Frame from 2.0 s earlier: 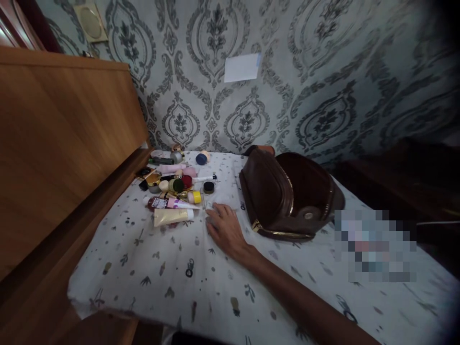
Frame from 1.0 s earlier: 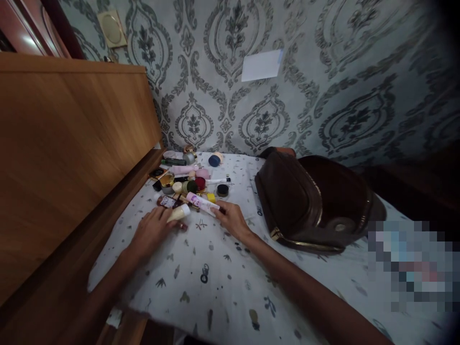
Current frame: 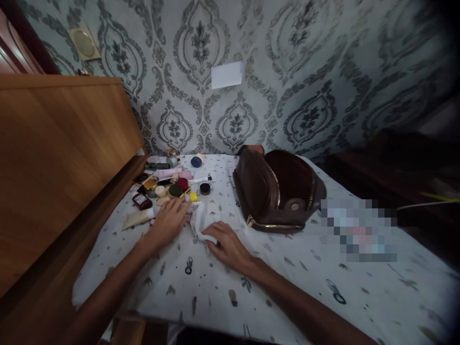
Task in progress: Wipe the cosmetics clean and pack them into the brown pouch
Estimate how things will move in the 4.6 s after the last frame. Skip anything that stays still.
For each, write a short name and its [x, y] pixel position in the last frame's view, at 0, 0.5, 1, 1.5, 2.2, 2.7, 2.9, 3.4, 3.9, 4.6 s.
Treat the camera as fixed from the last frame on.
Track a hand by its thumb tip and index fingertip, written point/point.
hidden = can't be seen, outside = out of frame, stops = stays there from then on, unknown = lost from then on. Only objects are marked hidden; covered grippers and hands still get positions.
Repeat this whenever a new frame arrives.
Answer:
white wipe: [202, 233] [219, 238] [221, 233] [223, 231] [222, 231] [222, 229] [221, 227] [229, 227] [194, 208] [141, 203]
pink and white tube: [190, 208] [198, 225] [188, 218] stops
left hand: [184, 215]/[190, 205] [190, 220]/[189, 218] [212, 192]/[211, 185] [206, 164]/[202, 158] [201, 159]/[198, 157] [183, 161]/[180, 157] [187, 160]/[185, 156] [235, 228]/[237, 204] [195, 204]/[201, 199] [143, 200]/[145, 197]
right hand: [209, 239]/[201, 235] [221, 230]/[217, 233] [225, 222]/[221, 227] [223, 221]/[219, 226] [222, 221]/[219, 227] [221, 221]/[219, 228] [221, 219]/[218, 225] [229, 211]/[226, 208] [227, 213]/[216, 217] [224, 215]/[216, 219]

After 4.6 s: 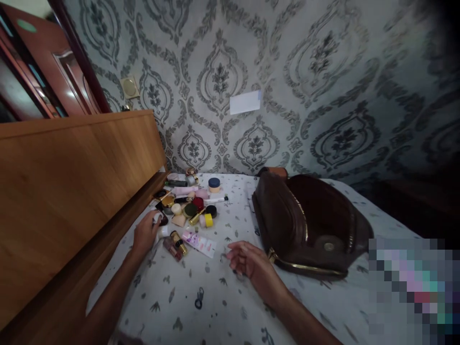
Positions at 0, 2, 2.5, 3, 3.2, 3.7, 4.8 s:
white wipe: [157, 219] [192, 170] [193, 169] [204, 167] [224, 203] [243, 257] [261, 243]
red faceted jar with gold cap: [191, 172] [194, 172] [194, 174] [209, 173] [232, 207] [253, 259] [270, 250]
left hand: [159, 217]/[161, 214] [194, 173]/[190, 172] [196, 172]/[192, 170] [209, 170]/[208, 167] [230, 206]/[230, 197] [243, 261]/[248, 243] [265, 250]/[268, 234]
right hand: [239, 246]/[229, 248] [246, 240]/[234, 247] [247, 239]/[236, 247] [246, 238]/[236, 243] [246, 240]/[238, 245] [352, 273]/[369, 254] [373, 254]/[372, 237]

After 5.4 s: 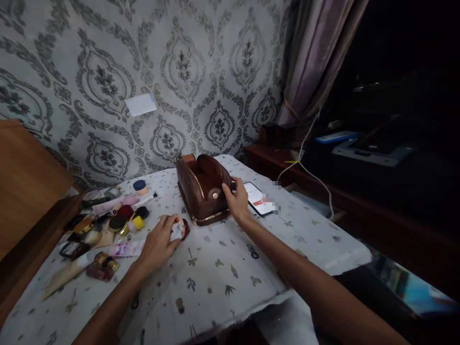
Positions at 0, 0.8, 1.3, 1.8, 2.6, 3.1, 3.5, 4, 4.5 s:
white wipe: [176, 231] [165, 240] [168, 237] [170, 234] [168, 250] [173, 245] [173, 247] [160, 253] [169, 239]
red faceted jar with gold cap: [183, 229] [177, 236] [176, 237] [178, 240] [181, 230] [182, 235] [182, 245] [177, 243] [181, 239]
left hand: [175, 236]/[179, 216] [172, 237]/[171, 222] unknown
right hand: [224, 182]/[227, 178] [167, 252]/[168, 229] [170, 251]/[169, 227] [172, 252]/[171, 233] [174, 243]/[179, 219] [177, 249]/[176, 229] [182, 251]/[171, 231] [173, 258]/[166, 224] [175, 251]/[174, 219]

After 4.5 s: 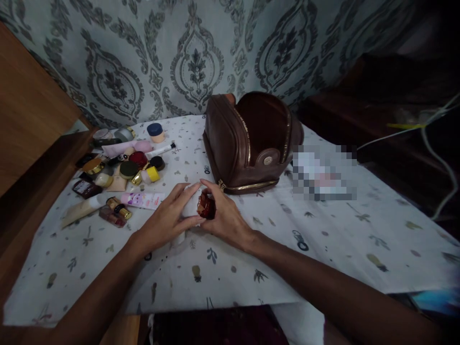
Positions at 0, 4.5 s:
white wipe: [191, 204] [178, 227]
red faceted jar with gold cap: [206, 205] [190, 203]
left hand: [203, 214]/[203, 183] [177, 180]/[183, 193]
right hand: [197, 217]/[199, 180] [198, 215]/[199, 200]

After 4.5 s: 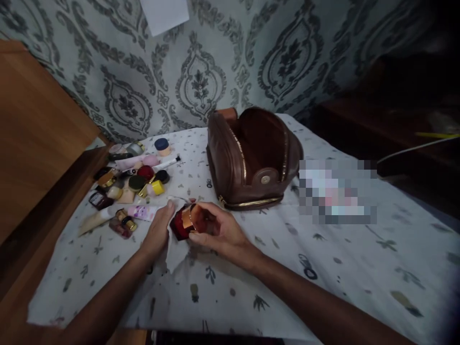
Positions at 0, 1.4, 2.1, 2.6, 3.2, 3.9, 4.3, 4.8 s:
white wipe: [175, 244] [187, 224] [181, 224] [188, 229] [192, 222] [194, 227] [186, 225] [177, 219]
red faceted jar with gold cap: [186, 221] [198, 222] [196, 222] [199, 214] [201, 208] [212, 208] [216, 213] [201, 225]
left hand: [175, 199]/[183, 209] [190, 231]/[196, 213] [185, 234]/[193, 215] [184, 233]/[197, 220] [188, 229]/[201, 218] [187, 234]/[199, 224] [177, 226]/[192, 219] [172, 220]/[183, 214]
right hand: [190, 236]/[193, 219] [195, 217]/[195, 208] [198, 211]/[195, 213] [202, 205]/[197, 213] [206, 202]/[198, 215] [210, 203]/[211, 224] [213, 199]/[207, 224] [204, 201]/[201, 219]

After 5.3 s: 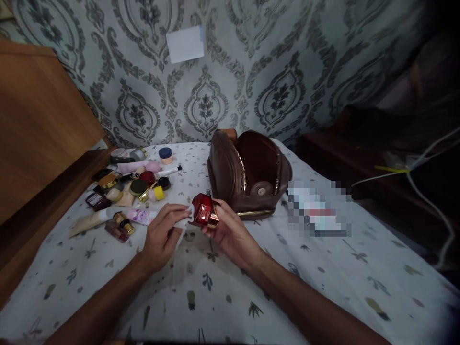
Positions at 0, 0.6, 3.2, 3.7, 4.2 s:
white wipe: [183, 221] [187, 218] [200, 229] [190, 219] [179, 203]
red faceted jar with gold cap: [205, 211] [259, 128] hidden hidden hidden
left hand: [178, 222]/[191, 216] [185, 222]/[193, 215] [195, 229]/[206, 227] [189, 221]/[198, 220] [177, 204]/[185, 206]
right hand: [214, 207]/[208, 203] [274, 124]/[278, 111] [222, 128]/[225, 133] unknown

